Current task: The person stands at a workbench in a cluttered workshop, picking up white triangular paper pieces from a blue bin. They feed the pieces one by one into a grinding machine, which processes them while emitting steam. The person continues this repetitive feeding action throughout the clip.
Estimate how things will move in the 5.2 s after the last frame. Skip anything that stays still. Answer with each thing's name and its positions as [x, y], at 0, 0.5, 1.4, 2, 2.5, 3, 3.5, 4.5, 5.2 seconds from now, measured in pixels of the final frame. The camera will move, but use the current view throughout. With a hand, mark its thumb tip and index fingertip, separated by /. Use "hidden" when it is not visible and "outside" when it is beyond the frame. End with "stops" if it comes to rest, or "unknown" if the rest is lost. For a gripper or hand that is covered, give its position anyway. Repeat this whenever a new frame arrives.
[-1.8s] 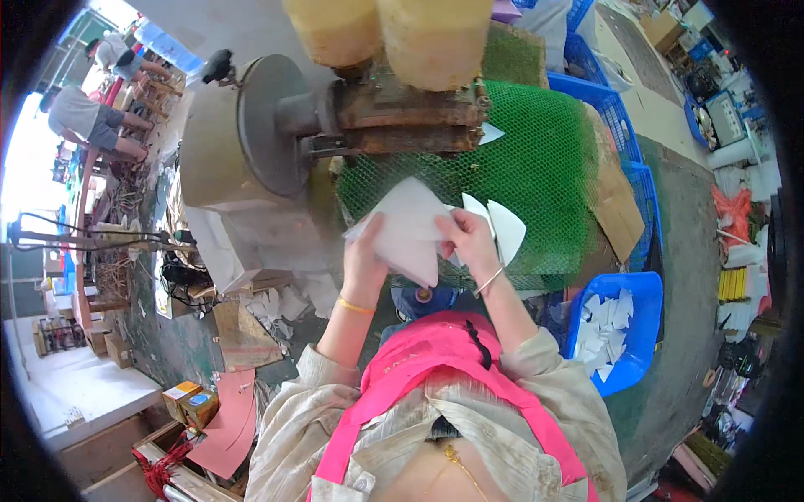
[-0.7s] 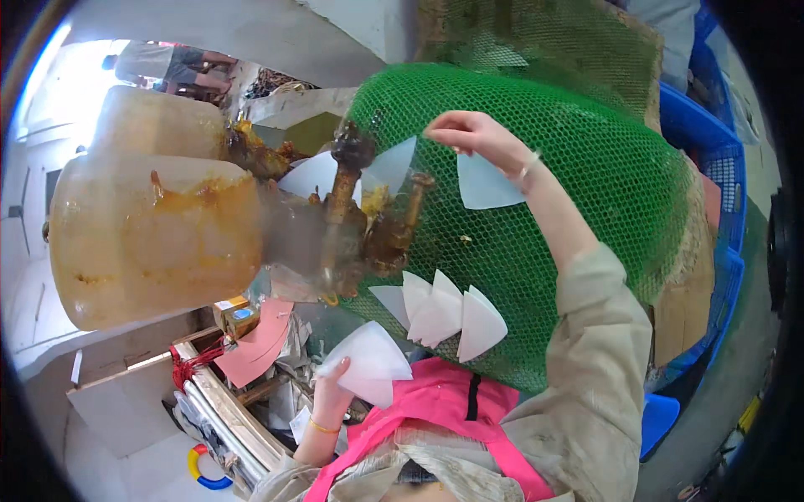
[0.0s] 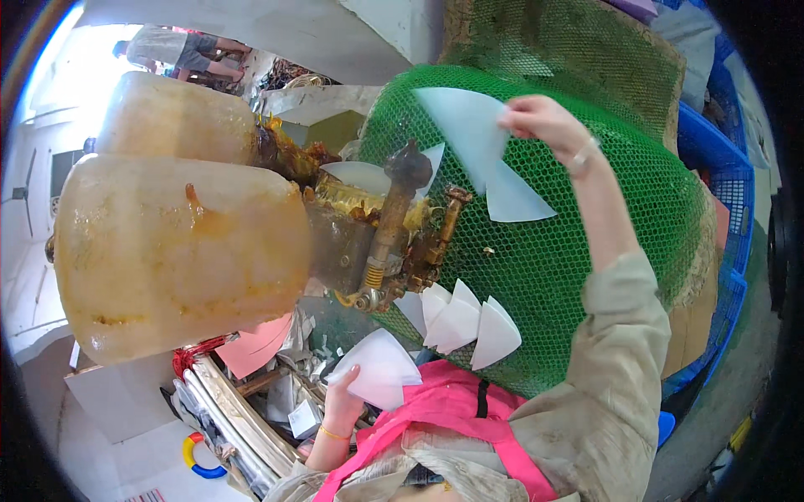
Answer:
stack of white triangular paper pieces: [378, 368] [392, 366] [389, 369] [375, 386] [354, 367] [317, 349] [333, 350] [352, 375] [356, 391]
white triangular paper piece: [513, 198] [513, 198] [513, 198] [523, 206] [400, 365] [326, 286] [328, 285] [409, 181] [468, 121]
white triangular paper piece: [467, 125] [538, 268] stops
white triangular paper piece: [427, 164] [423, 173] [585, 279] [580, 293] stops
white triangular paper piece: [356, 174] [356, 174] [356, 174] [356, 174] [356, 174] [356, 174] [356, 174] [356, 174] [450, 110]
left hand: [356, 368]/[363, 357] [371, 367]/[375, 354] [365, 370]/[373, 359] [351, 391]/[359, 379] [333, 369]/[338, 357] [298, 347]/[303, 338] [310, 349]/[319, 337] [329, 377]/[335, 364] [332, 397]/[338, 385]
right hand: [500, 125]/[503, 130] [442, 170]/[453, 156] [586, 313]/[588, 293] [532, 167]/[532, 166] [460, 381]/[468, 380] [379, 303]/[383, 306] [380, 297]/[379, 300] [473, 141]/[470, 132] [501, 116]/[502, 119]

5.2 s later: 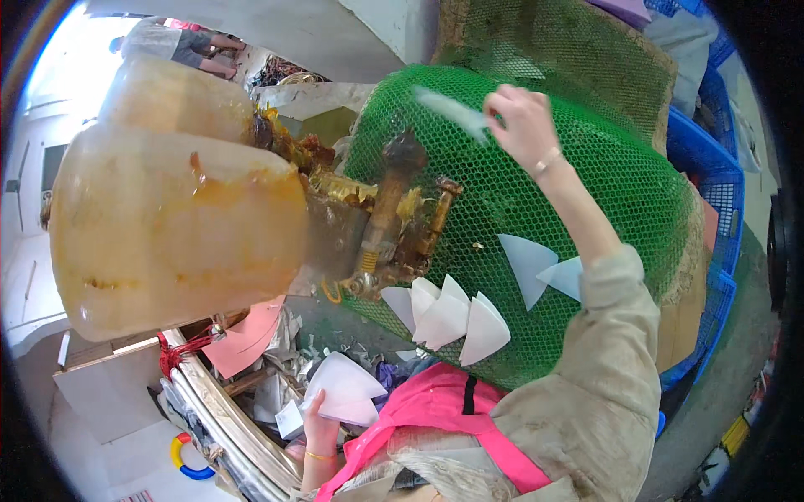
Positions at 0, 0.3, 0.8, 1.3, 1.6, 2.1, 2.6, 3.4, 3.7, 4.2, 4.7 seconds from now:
stack of white triangular paper pieces: [344, 388] [348, 385] [348, 389] [355, 392] [352, 392] [349, 387] [324, 372] [295, 333] [293, 337] [299, 339] [307, 350]
white triangular paper piece: [460, 117] [524, 197] [537, 203] [533, 201] [535, 201] [517, 210] [523, 278] [286, 296] [276, 293] hidden hidden
white triangular paper piece: [565, 276] [565, 276] [565, 276] [565, 276] [565, 276] [565, 276] [565, 276] [565, 276] [565, 276] [565, 276] [585, 260]
white triangular paper piece: [442, 105] [529, 195] stops
left hand: [320, 393]/[326, 382] [325, 389]/[333, 377] [324, 393]/[333, 383] [337, 398]/[344, 391] [332, 398]/[342, 394] [331, 395]/[338, 384] [303, 376]/[310, 367] [273, 332]/[283, 320] [273, 336]/[281, 327] [276, 339]/[285, 329] [282, 349]/[291, 337]
right hand: [492, 114]/[493, 116] [552, 223]/[551, 225] [566, 206]/[580, 198] [548, 207]/[572, 196] [559, 208]/[580, 201] [538, 230]/[537, 222] [579, 280]/[584, 269] [368, 310]/[367, 312] [367, 296]/[361, 301] [426, 291]/[421, 286] [594, 281]/[618, 279]

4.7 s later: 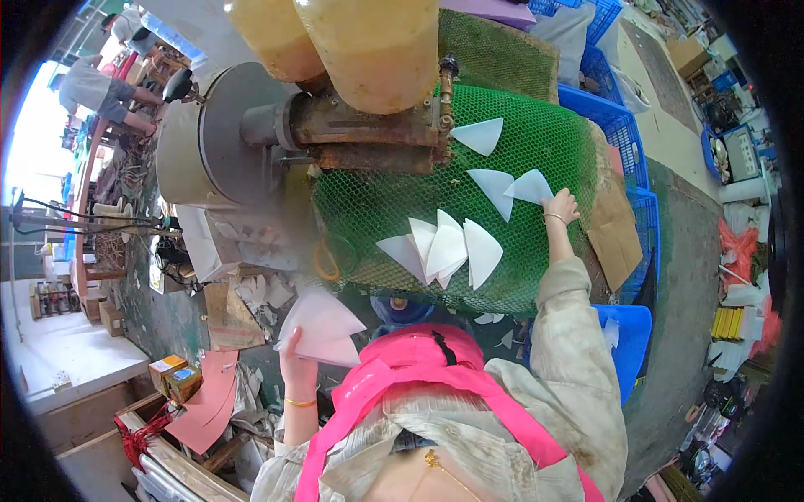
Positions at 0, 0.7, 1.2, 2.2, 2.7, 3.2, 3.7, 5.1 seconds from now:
stack of white triangular paper pieces: [322, 328] [318, 323] [309, 329] [322, 323] [313, 318] [351, 284] [365, 265] [371, 221]
white triangular paper piece: [494, 190] [494, 190] [494, 190] [521, 171] [378, 165] hidden hidden hidden
white triangular paper piece: [530, 187] [517, 204] [382, 152] hidden hidden hidden hidden hidden
left hand: [294, 333]/[299, 321] [293, 329]/[298, 319] [286, 334]/[290, 323] [296, 328]/[300, 318] [286, 324]/[293, 310] [322, 284]/[332, 271] [334, 254]/[340, 242] [344, 206]/[348, 193]
right hand: [543, 203]/[559, 195] [545, 227]/[543, 224] [431, 156]/[418, 170] [517, 199]/[517, 198] [416, 173]/[417, 186] [382, 264]/[382, 256] [409, 230]/[408, 245] [414, 187]/[414, 208]

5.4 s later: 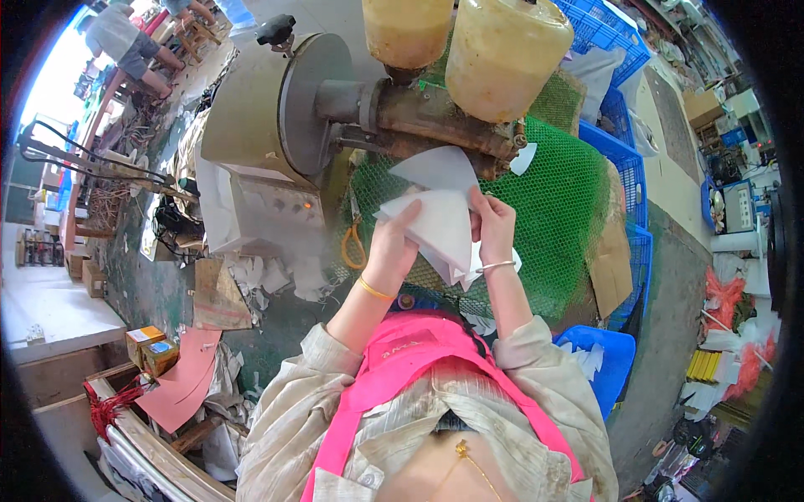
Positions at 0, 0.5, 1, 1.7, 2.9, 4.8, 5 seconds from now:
stack of white triangular paper pieces: [436, 228] [434, 216] [429, 204] [433, 207] [432, 202] [423, 211] [432, 212]
right hand: [473, 189]/[471, 211] [467, 199]/[466, 217] [471, 185]/[463, 200] [471, 177]/[466, 199] [477, 174]/[470, 190] [470, 187]/[459, 199] [466, 205]/[465, 220]

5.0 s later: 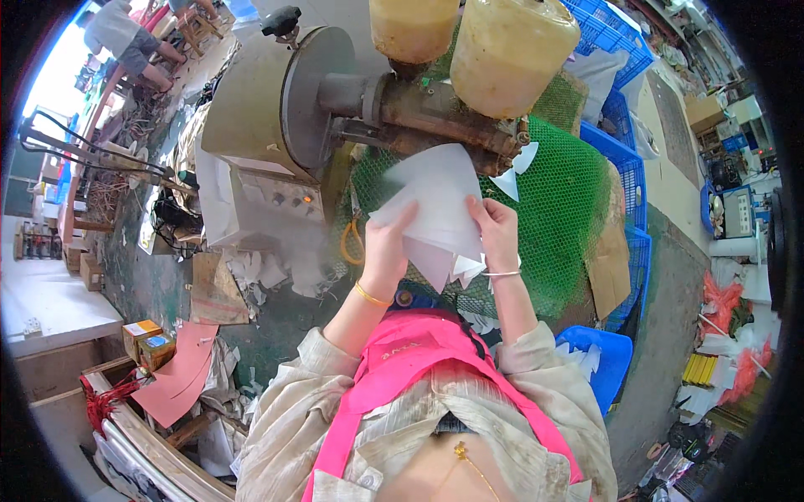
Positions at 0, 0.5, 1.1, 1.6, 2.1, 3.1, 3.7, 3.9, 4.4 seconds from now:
stack of white triangular paper pieces: hidden hidden hidden hidden hidden hidden [500, 249] [520, 259] [429, 275]
left hand: [415, 208]/[414, 196] [413, 199]/[410, 188] [416, 193]/[415, 187] [407, 192]/[410, 186] [400, 196]/[405, 186] [415, 164]/[428, 175] [459, 280]/[462, 267] [458, 275]/[463, 264] [423, 291]/[435, 256]
right hand: [467, 202]/[466, 217] [465, 199]/[466, 211] [481, 194]/[468, 208] [466, 203]/[462, 221] [457, 210]/[453, 225] [493, 164]/[466, 179] [490, 257]/[514, 253] [513, 265]/[523, 256] [419, 277]/[423, 273]

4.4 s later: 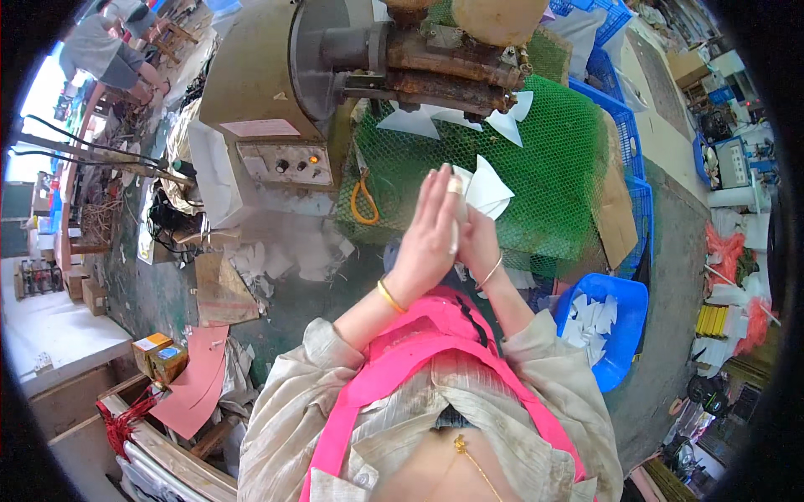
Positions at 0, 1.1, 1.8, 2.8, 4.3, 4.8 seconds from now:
stack of white triangular paper pieces: [455, 207] [447, 177] [445, 177] [454, 194] [461, 155] [448, 141]
left hand: [451, 223]/[462, 180] [430, 160]/[423, 149] [427, 154]/[423, 148] [449, 170]/[446, 164] [449, 132]/[447, 127] [421, 131]/[416, 124]
right hand: [444, 213]/[445, 212] [476, 155]/[479, 154] [463, 135]/[470, 148] [501, 126]/[494, 141] [491, 117]/[488, 144] [483, 142]/[482, 150]

